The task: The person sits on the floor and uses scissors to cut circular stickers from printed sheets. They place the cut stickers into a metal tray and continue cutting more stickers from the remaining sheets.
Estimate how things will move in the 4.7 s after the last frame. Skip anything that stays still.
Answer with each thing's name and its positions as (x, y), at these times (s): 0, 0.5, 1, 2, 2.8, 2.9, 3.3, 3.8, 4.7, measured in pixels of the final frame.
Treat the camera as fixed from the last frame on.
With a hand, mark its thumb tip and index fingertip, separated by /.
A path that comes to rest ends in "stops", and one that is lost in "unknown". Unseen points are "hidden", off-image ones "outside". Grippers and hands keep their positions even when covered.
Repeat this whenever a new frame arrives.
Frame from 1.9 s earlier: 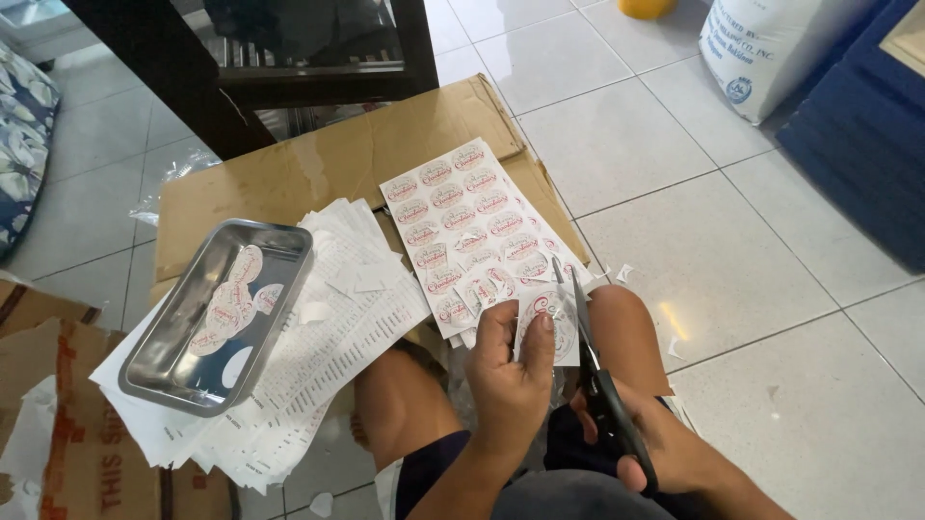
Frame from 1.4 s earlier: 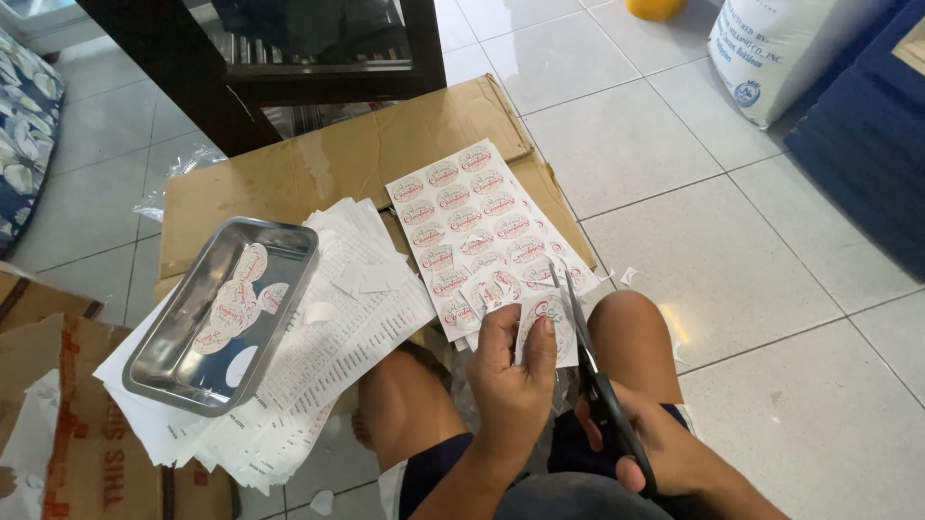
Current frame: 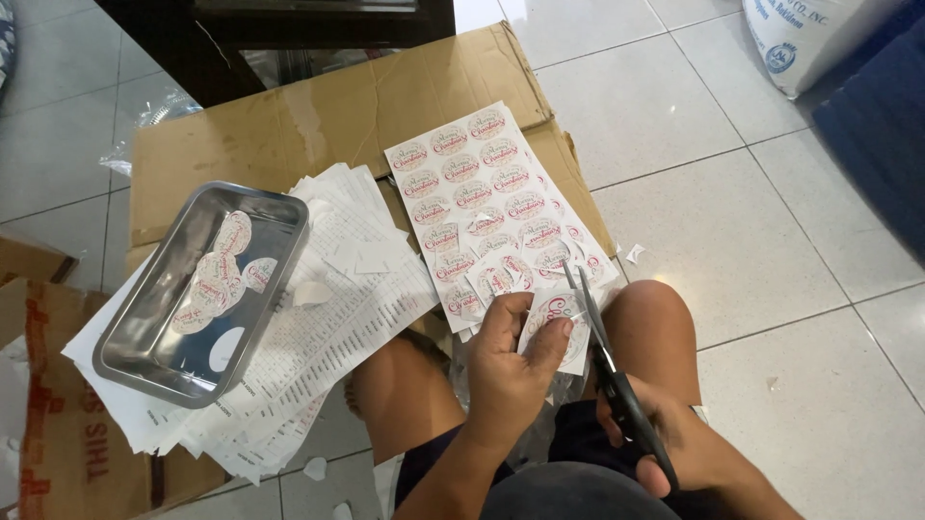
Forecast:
black-handled scissors: (611, 378) (616, 384) (613, 369) (616, 379) (623, 382) (622, 382) (620, 384) (621, 389) (631, 380)
Merry Christmas sticker: (556, 331) (553, 332) (557, 312) (553, 326) (548, 333) (546, 330) (544, 332) (539, 337) (550, 324)
left hand: (564, 326)/(540, 309) (562, 328)/(542, 313) (550, 323)/(552, 311) (557, 324)/(554, 324) (558, 334)/(555, 329) (549, 329)/(541, 311) (562, 330)/(560, 342) (556, 336)/(555, 337) (544, 328)/(537, 303)
right hand: (668, 478)/(617, 431) (669, 477)/(634, 434) (645, 467)/(615, 427) (662, 476)/(633, 435) (682, 481)/(641, 434) (678, 482)/(639, 433) (681, 479)/(640, 438) (677, 484)/(644, 437) (687, 471)/(647, 433)

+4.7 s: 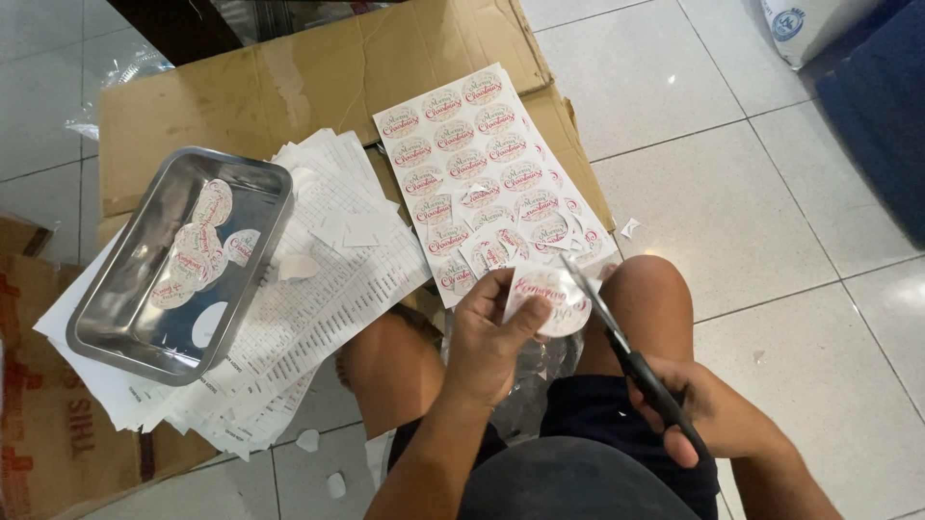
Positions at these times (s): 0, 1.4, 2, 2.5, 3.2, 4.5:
black-handled scissors: (630, 358) (624, 367) (633, 352) (616, 367) (620, 368) (611, 365)
left hand: (544, 305)/(535, 279) (576, 308)/(568, 339) (562, 310)/(539, 323) (563, 312)/(544, 353) (571, 324)/(566, 338) (560, 304)/(560, 309)
right hand: (688, 451)/(644, 410) (682, 459)/(636, 416) (689, 438)/(640, 406) (674, 455)/(625, 417) (679, 456)/(630, 416) (669, 447)/(620, 412)

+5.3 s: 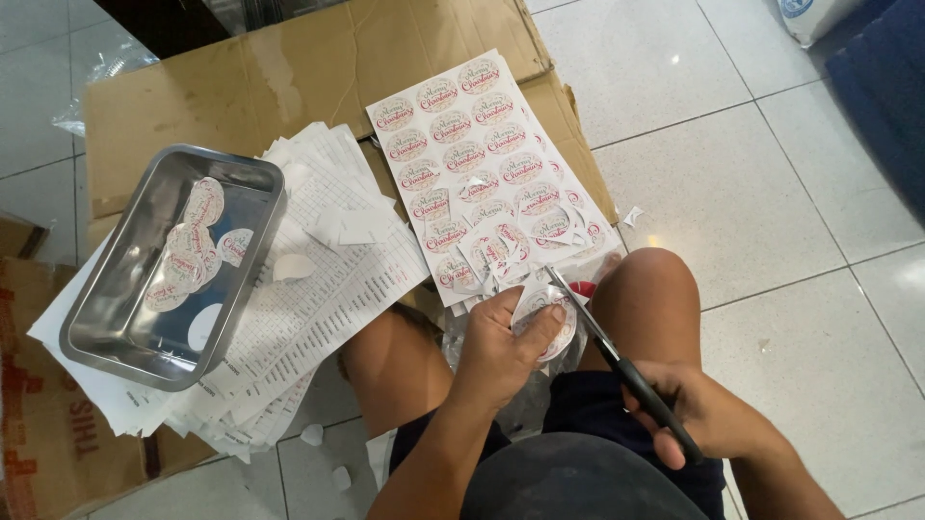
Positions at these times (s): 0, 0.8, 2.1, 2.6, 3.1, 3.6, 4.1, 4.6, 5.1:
black-handled scissors: (622, 365) (619, 358) (625, 375) (618, 372) (625, 377) (631, 382) (635, 387) stops
Merry Christmas sticker: (543, 321) (522, 298) (548, 313) (545, 313) (548, 322) (549, 328) (550, 337) (552, 344) (549, 345)
left hand: (560, 308)/(557, 320) (537, 307)/(521, 289) (563, 325)/(560, 332) (562, 310)/(560, 318) (568, 323)/(565, 335) (569, 330)/(569, 331) (568, 341)/(564, 347) (571, 347)/(559, 356) (569, 352)/(565, 354)
right hand: (666, 453)/(639, 414) (655, 439)/(631, 403) (679, 470)/(625, 418) (664, 465)/(633, 420) (686, 470)/(638, 425) (694, 468)/(647, 429) (685, 457)/(657, 431) (700, 467)/(666, 430) (681, 468)/(674, 433)

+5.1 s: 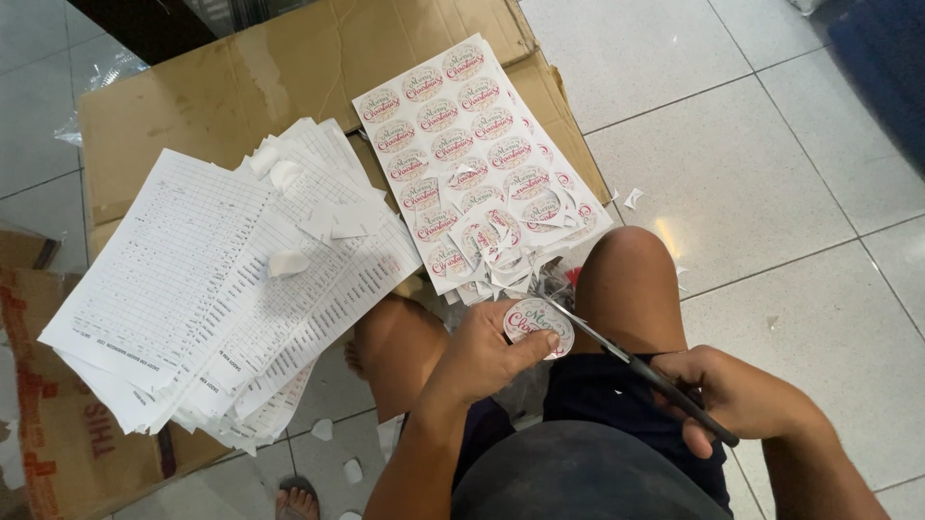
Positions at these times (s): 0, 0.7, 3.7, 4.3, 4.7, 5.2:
black-handled scissors: (636, 367) (643, 349) (625, 291) (645, 295) stops
Merry Christmas sticker: (486, 234) (486, 234) (486, 234) (470, 207) (451, 185) (497, 190)
left hand: (557, 332)/(554, 335) (555, 319)/(547, 339) (366, 296)/(363, 266) (468, 218)/(444, 208) (433, 188)/(427, 178) (478, 210)/(492, 212)
right hand: (676, 444)/(672, 411) (697, 422)/(674, 400) (660, 308)/(626, 342) (699, 318)/(642, 346) (693, 318)/(637, 345) (678, 318)/(634, 342)

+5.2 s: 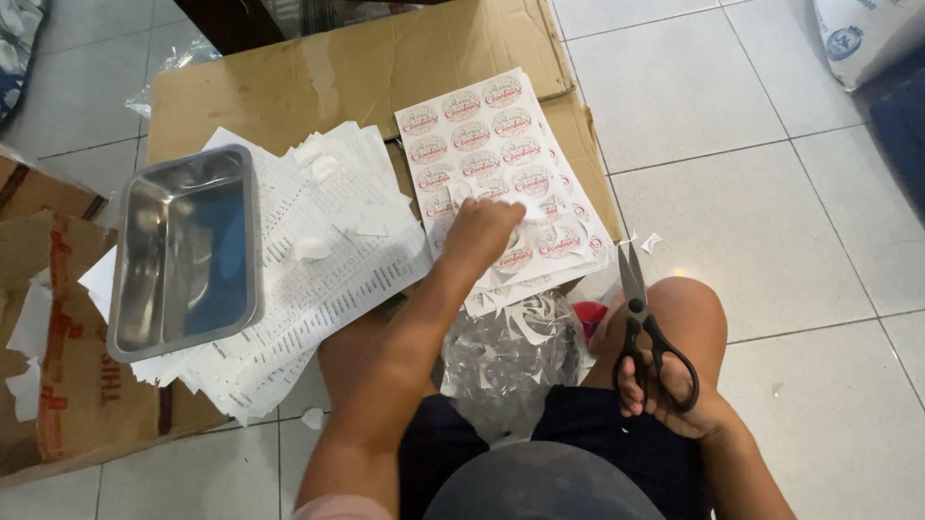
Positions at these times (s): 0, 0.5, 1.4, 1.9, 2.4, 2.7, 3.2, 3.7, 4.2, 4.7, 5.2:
black-handled scissors: (645, 329) (633, 318) (543, 300) (539, 263) (544, 236) (550, 253) (585, 311) (546, 326) (551, 317) (550, 312) (559, 316)
Merry Christmas sticker: (517, 211) (401, 267) (423, 284) (422, 281) (427, 202) (412, 247) (446, 226) (468, 235) (492, 247) (488, 249) (485, 250)
printed sheet of Christmas stickers: (493, 179) (493, 179) (493, 179) (482, 191) (489, 200) (494, 186) stops
left hand: (497, 226)/(510, 231) (387, 267)/(392, 252) (416, 289)/(418, 292) (418, 282)/(418, 283) (420, 208)/(416, 209) (408, 239)/(400, 230) (431, 216)/(433, 217) (487, 260)/(462, 254) (514, 281)/(500, 275) stops
right hand: (671, 357)/(627, 374) (643, 353)/(613, 356) (564, 323)/(574, 320) (558, 273)/(564, 283) (560, 261)/(579, 261) (576, 289)/(582, 293) (599, 359)/(611, 370) (561, 385)/(548, 371) (567, 388)/(542, 367) (565, 390)/(538, 359) (571, 394)/(559, 371)

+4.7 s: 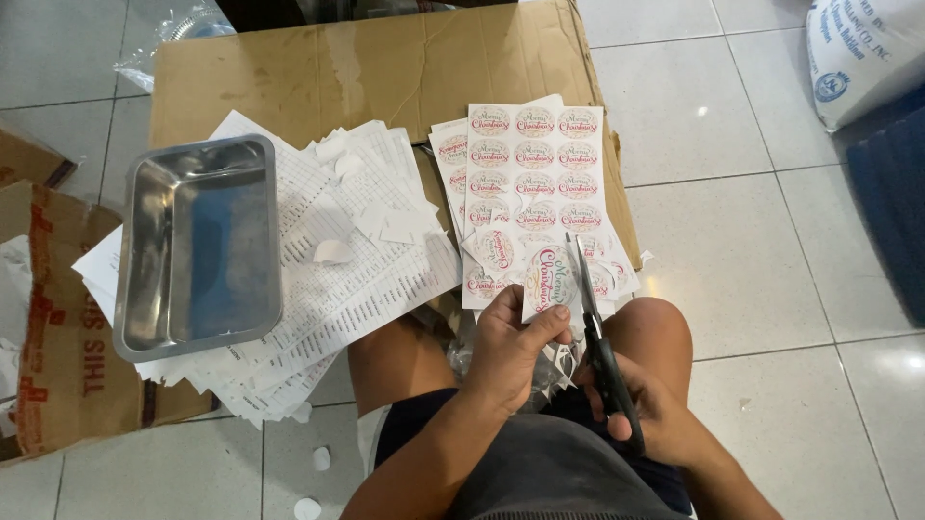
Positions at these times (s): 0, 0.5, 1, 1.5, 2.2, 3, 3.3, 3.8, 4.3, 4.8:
black-handled scissors: (600, 344) (603, 345) (608, 351) (609, 358) (613, 363) (617, 373) (622, 376) (622, 377) (626, 383) (625, 362)
Merry Christmas sticker: (552, 282) (552, 284) (547, 281) (553, 300) (546, 307) (538, 317) (535, 323) (541, 324) (543, 331) (554, 290)
left hand: (567, 311)/(547, 306) (566, 312)/(549, 308) (552, 308)/(540, 298) (558, 302)/(549, 303) (552, 301)/(546, 292) (551, 309)/(542, 308) (546, 313)/(538, 308) (551, 317)/(544, 307) (556, 324)/(548, 318) (502, 312)/(544, 289)
right hand: (623, 425)/(578, 385) (621, 426)/(596, 397) (617, 425)/(607, 400) (641, 439)/(613, 408) (636, 446)/(617, 415) (649, 453)/(624, 421) (642, 449)/(637, 424) (636, 437)/(629, 423) (673, 466)/(642, 432) (646, 445)/(624, 414)

